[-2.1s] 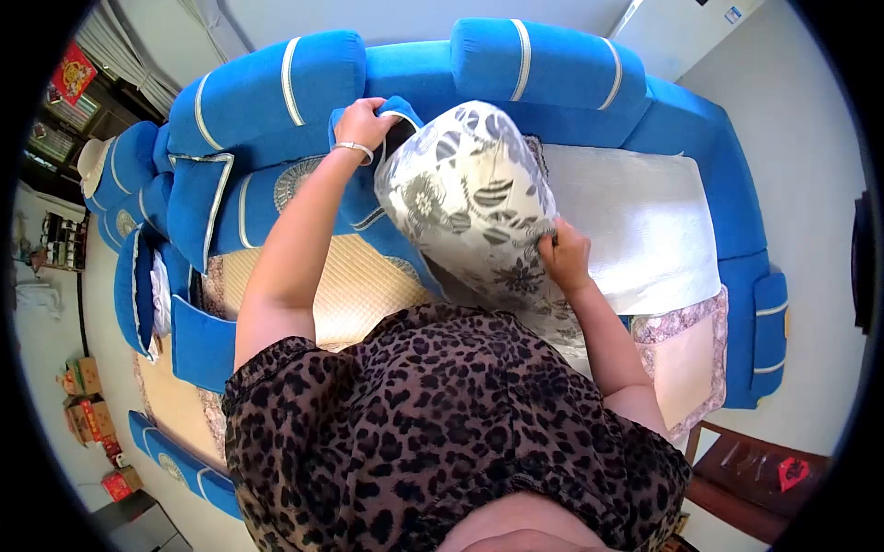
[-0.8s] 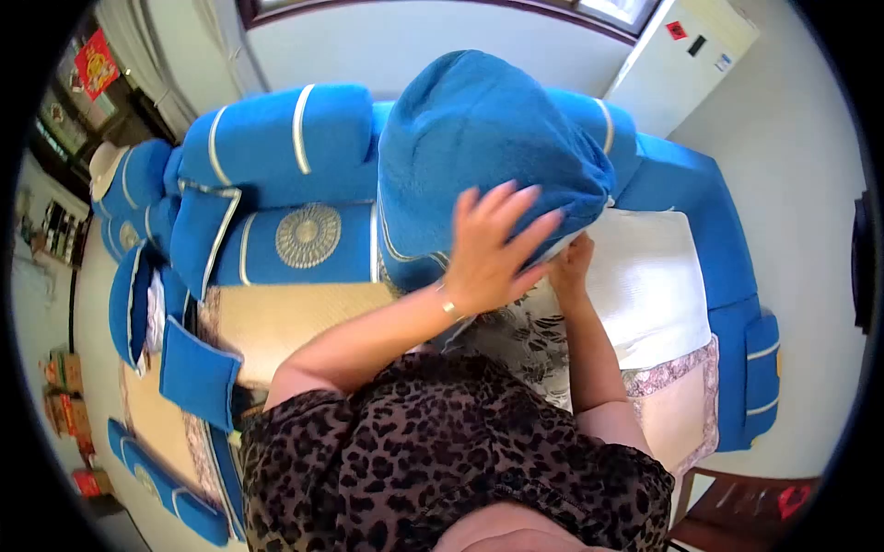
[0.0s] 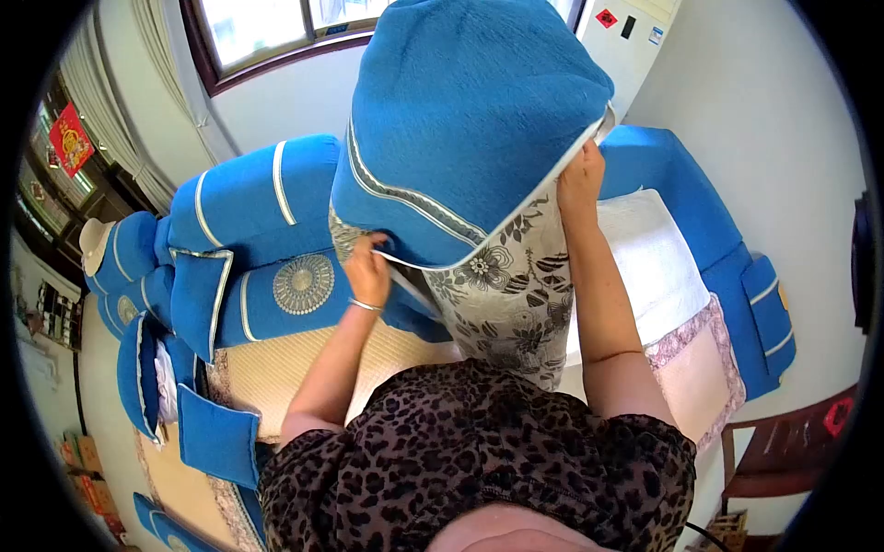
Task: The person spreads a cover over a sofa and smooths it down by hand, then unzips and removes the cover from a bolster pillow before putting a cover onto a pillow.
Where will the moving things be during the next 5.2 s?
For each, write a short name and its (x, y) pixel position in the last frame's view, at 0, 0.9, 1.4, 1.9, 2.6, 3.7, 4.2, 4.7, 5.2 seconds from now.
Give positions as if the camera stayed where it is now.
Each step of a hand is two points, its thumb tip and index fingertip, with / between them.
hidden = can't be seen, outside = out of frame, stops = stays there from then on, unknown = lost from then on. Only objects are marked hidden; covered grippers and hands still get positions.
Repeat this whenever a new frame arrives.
gray and white floral bolster pillow: (508, 283) hidden hidden hidden hidden (570, 275) (592, 248) (507, 217) (473, 213)
blue pillow cover with silver medallion: (463, 145) (501, 159) (540, 146) (570, 163) (492, 161) (467, 158) (496, 130) (420, 158) (364, 182)
left hand: (375, 249)/(376, 237) (489, 300)/(495, 275) (351, 301)/(347, 291) (417, 270)/(413, 253) (334, 237)/(346, 216) (348, 107)/(373, 105) (276, 108)/(273, 86) (416, 110)/(412, 12) (406, 82)/(415, 32)

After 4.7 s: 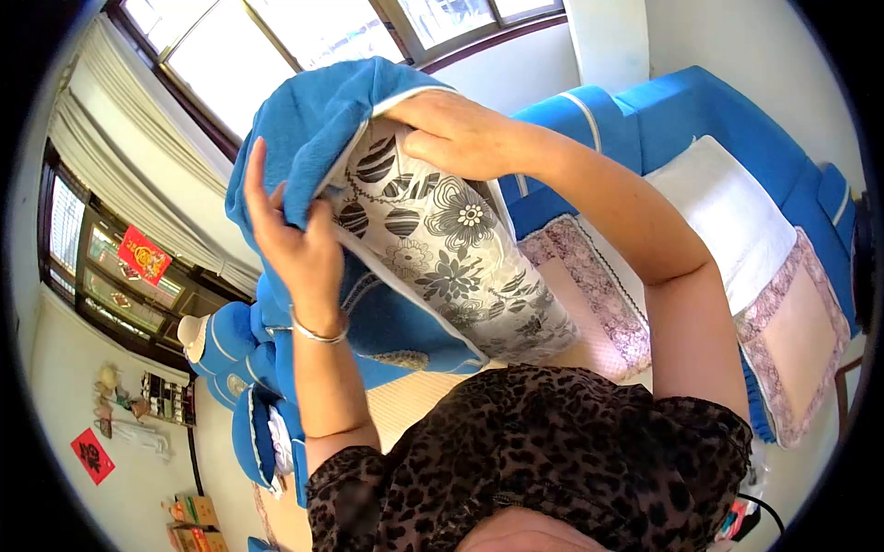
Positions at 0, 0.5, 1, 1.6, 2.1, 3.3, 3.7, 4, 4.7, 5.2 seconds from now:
gray and white floral bolster pillow: (442, 248) (440, 247) (475, 280) (400, 228) (415, 233) (404, 254) (393, 254) (391, 255) (365, 269) (391, 275)
blue pillow cover with silver medallion: (331, 235) (326, 257) (320, 189) (298, 230) (291, 267) (301, 293) (262, 155) (262, 189) (260, 195) (272, 249)
left hand: (317, 199)/(264, 141) (316, 173)/(301, 134) (385, 234)/(375, 180) (255, 107)/(258, 80) (231, 145)/(234, 128) (275, 107)/(276, 96) (232, 189)/(215, 159) (262, 277)/(239, 256) (256, 292)/(227, 260) (347, 366)/(334, 362)
right hand: (391, 146)/(375, 121) (392, 174)/(380, 126) (408, 93)/(391, 88) (367, 112)/(365, 108) (499, 125)/(495, 108) (301, 153)/(337, 132) (353, 102)/(345, 87) (352, 143)/(370, 117) (327, 127)/(344, 111) (340, 167)/(346, 149)

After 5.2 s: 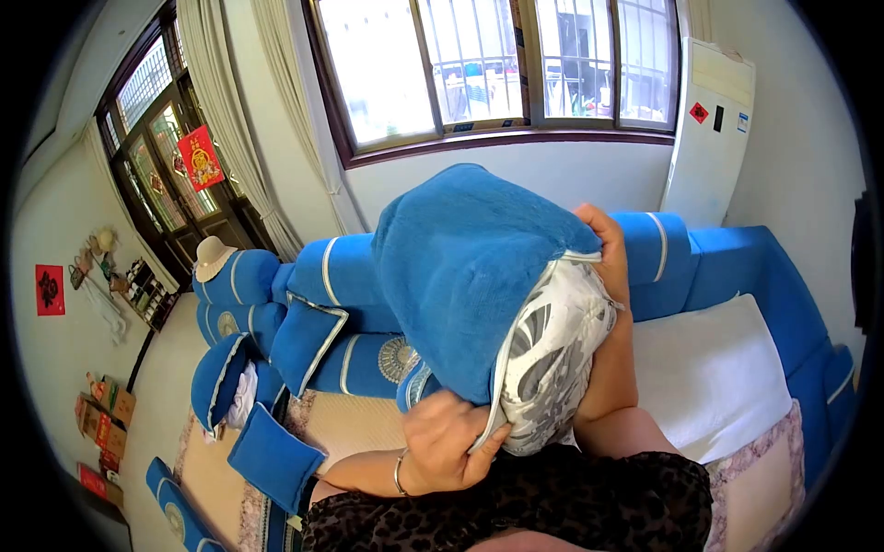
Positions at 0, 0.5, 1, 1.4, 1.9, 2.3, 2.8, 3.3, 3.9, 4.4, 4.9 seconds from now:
gray and white floral bolster pillow: (550, 352) (570, 426) (540, 412) (549, 428) hidden hidden hidden hidden (556, 385) (561, 376) (560, 386)
blue pillow cover with silver medallion: (463, 283) (487, 320) (464, 323) (468, 337) (494, 338) (495, 347) (512, 372) (559, 343) (525, 300) (508, 291) (519, 284)
left hand: (505, 418)/(491, 410) (525, 473)/(510, 464) (488, 448)/(477, 456) (417, 416)/(434, 420) (443, 276)/(452, 266) (450, 299)/(458, 294) (458, 335)/(466, 330) (465, 303)/(479, 309) (479, 250)/(489, 250) (464, 254)/(467, 246) (465, 247)/(471, 235)
right hand: (550, 244)/(558, 230) (580, 308)/(594, 309) (548, 317)/(559, 314) (536, 387)/(547, 382) (551, 396)/(565, 393) (621, 391)/(604, 374) (540, 349)/(478, 341) (701, 283)/(649, 255) (608, 290)/(619, 280) (591, 295)/(606, 281) (540, 304)/(603, 239)

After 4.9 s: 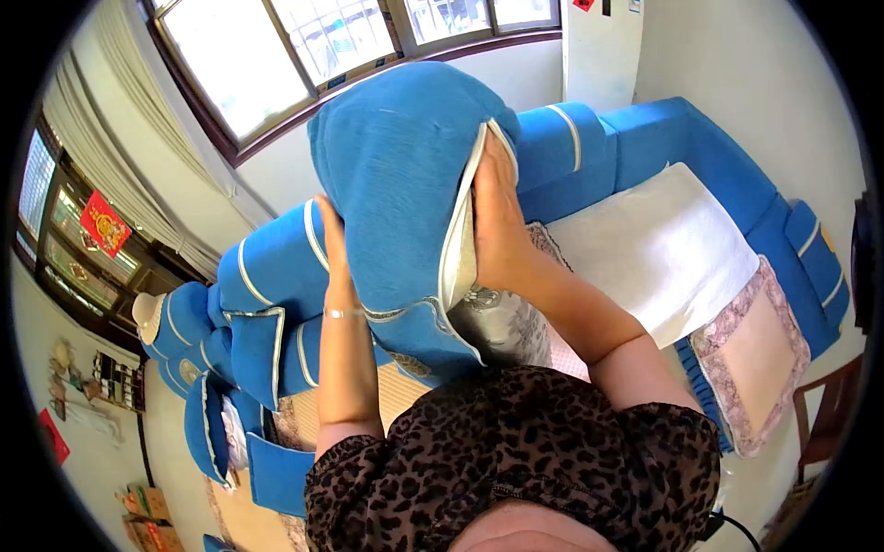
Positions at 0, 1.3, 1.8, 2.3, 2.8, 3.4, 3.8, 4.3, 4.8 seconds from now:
gray and white floral bolster pillow: (495, 310) (448, 268) (457, 274) (465, 288) (481, 276) (559, 245) (545, 311) (536, 350) (455, 363)
blue pillow cover with silver medallion: (405, 214) (397, 147) (383, 188) (402, 205) (419, 212) (490, 228) (504, 229) (509, 227) (493, 237)
left hand: (340, 196)/(346, 181) (332, 244)/(326, 223) (395, 277)/(371, 265) (410, 297)/(396, 293) (454, 294)/(439, 287) (534, 268)/(530, 243) (501, 318)/(495, 312) (509, 331)/(501, 323) (540, 290)/(533, 283)
right hand: (426, 228)/(475, 128) (471, 208)/(481, 224) (478, 219)/(485, 231) (498, 253)/(502, 254) (489, 272)/(502, 244) (575, 223)/(572, 215) (577, 216)/(570, 209) (540, 323)/(548, 308) (543, 290)/(528, 284)

